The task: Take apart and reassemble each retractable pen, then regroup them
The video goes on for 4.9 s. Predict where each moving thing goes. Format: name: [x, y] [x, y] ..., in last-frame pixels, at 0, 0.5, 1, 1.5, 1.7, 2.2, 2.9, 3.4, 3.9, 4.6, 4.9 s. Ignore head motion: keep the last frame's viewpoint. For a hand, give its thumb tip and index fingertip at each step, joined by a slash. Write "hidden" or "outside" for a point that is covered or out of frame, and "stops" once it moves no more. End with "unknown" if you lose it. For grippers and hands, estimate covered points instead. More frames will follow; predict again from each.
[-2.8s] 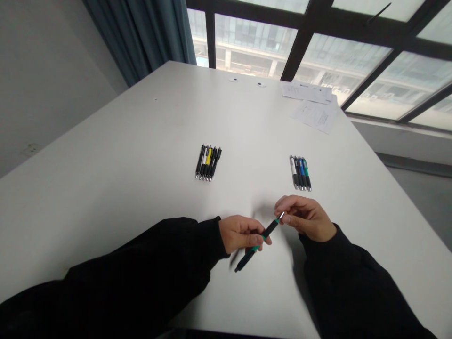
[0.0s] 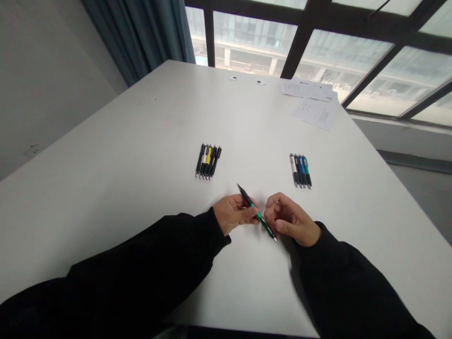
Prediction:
green pen with black grip: [257, 213] [268, 207] [264, 222] [256, 205] [251, 197] [284, 176] [290, 172] stops
black retractable pen: [215, 162] [215, 162] [215, 162] [215, 162] [215, 162] [215, 162] [217, 161] [234, 174] [256, 190] stops
left hand: [260, 211]/[256, 207] [263, 217]/[263, 208] [268, 238]/[265, 223] [266, 219]/[255, 211] [265, 205]/[249, 201] [232, 184]/[227, 177] [216, 174]/[214, 171] [220, 179]/[223, 175] [238, 191]/[233, 185] [236, 182]/[232, 179] [238, 181]/[232, 182]
right hand: [274, 221]/[269, 208] [292, 193]/[285, 194] [285, 197]/[278, 205] [278, 199]/[273, 207] [252, 220]/[258, 223] [283, 189]/[286, 197] [288, 184]/[293, 192] [275, 193]/[278, 193] [281, 195]/[281, 189] [279, 196]/[280, 194] [280, 194]/[280, 194]

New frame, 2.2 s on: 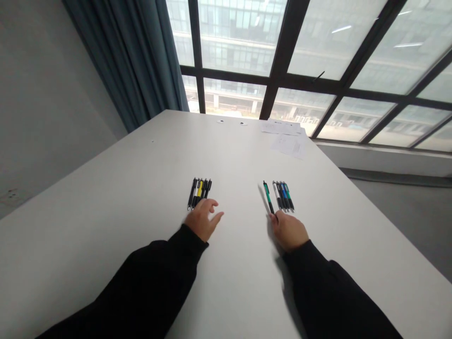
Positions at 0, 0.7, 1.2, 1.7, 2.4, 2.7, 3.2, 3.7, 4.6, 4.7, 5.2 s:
black retractable pen: [208, 190] [208, 193] [223, 205] [243, 218] [243, 214] [243, 215] [244, 215] [244, 216] [248, 247] [234, 230] [223, 239]
silver pen tip cone: hidden hidden hidden hidden hidden hidden hidden hidden [235, 280] [252, 257] [251, 239]
left hand: [223, 213]/[219, 208] [208, 206]/[206, 202] [212, 210]/[215, 205] [229, 220]/[224, 215] [226, 211]/[223, 209] [228, 211]/[223, 212] [227, 209]/[223, 215] [227, 209]/[223, 221] [247, 269]/[252, 258] [248, 252]/[246, 244] [248, 241]/[236, 249]
right hand: [271, 214]/[275, 221] [275, 209]/[281, 216] [263, 218]/[267, 218] [267, 220]/[267, 215] [267, 221]/[268, 219] [267, 219]/[268, 220] [268, 218]/[269, 222] [268, 215]/[271, 228] [265, 219]/[265, 236] [262, 223]/[259, 242] [250, 233]/[257, 252]

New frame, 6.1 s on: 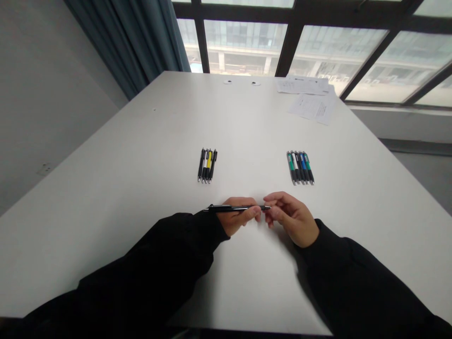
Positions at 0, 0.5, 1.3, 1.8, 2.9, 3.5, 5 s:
black retractable pen: [237, 208] [237, 205] [232, 202] [230, 200] [225, 196] [225, 197] [230, 200]
silver pen tip cone: [268, 208] [268, 207] [266, 208] [272, 202] stops
left hand: [260, 207]/[259, 221] [259, 203]/[263, 221] [259, 204]/[261, 212] [257, 201]/[260, 209] [248, 197]/[253, 204] [248, 197]/[253, 205] [256, 202]/[260, 211]
right hand: [269, 211]/[267, 205] [270, 210]/[268, 208] [270, 214]/[267, 209] [275, 205]/[271, 203] [280, 209]/[282, 210] [279, 206]/[280, 207] [276, 212]/[275, 213]

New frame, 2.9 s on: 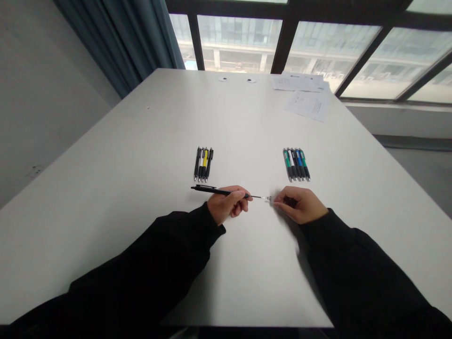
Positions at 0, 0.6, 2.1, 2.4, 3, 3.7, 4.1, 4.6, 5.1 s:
black retractable pen: [222, 192] [222, 193] [227, 196] [221, 188] [221, 187] [221, 188] [234, 200] [256, 200] [262, 206]
thin pen ink refill: [256, 197] [257, 197] [262, 203] [278, 195] [270, 201] stops
left hand: [245, 192]/[250, 199] [245, 193]/[250, 200] [253, 197]/[257, 206] [239, 181]/[244, 202] [238, 177]/[243, 202] [239, 178]/[244, 203] [255, 204]/[257, 220] [248, 197]/[246, 197] [254, 207]/[257, 205]
right hand: [277, 203]/[279, 205] [275, 201]/[277, 202] [272, 206]/[271, 208] [290, 197]/[293, 202] [286, 203]/[286, 204] [285, 201]/[288, 203] [263, 215]/[258, 211] [281, 208]/[281, 205] [288, 211]/[287, 209]

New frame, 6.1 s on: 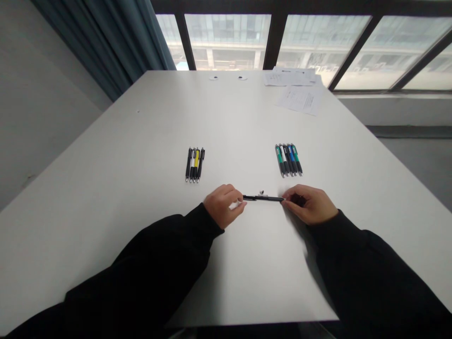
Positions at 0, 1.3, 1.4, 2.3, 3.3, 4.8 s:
black retractable pen: [259, 198] [260, 198] [260, 198] [255, 237] stops
thin pen ink refill: [262, 195] [262, 195] [262, 195] [262, 195] [285, 194] hidden
left hand: [243, 201]/[241, 204] [238, 197]/[238, 195] [239, 197]/[238, 195] [266, 227]/[270, 222] [264, 231]/[264, 226] [268, 237]/[268, 228]
right hand: [286, 201]/[286, 200] [285, 202]/[286, 199] [284, 202]/[284, 197] [276, 213]/[274, 211] [304, 193]/[301, 189] [273, 207]/[276, 212]

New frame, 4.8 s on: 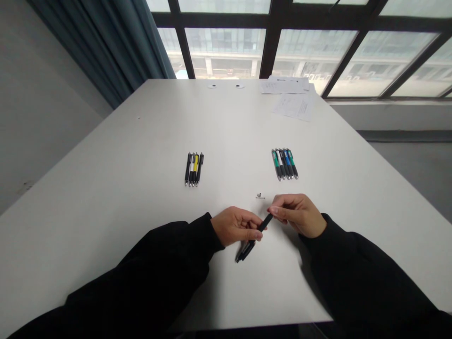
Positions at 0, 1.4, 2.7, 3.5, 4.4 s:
silver pen tip cone: [258, 195] [258, 195] [258, 195] [269, 199] [266, 209]
small metal pen spring: [261, 198] [281, 200] hidden hidden hidden
left hand: [266, 240]/[266, 231] [263, 234]/[264, 228] [263, 231]/[266, 228] stops
right hand: [270, 210]/[273, 215] [285, 203]/[283, 199] unknown

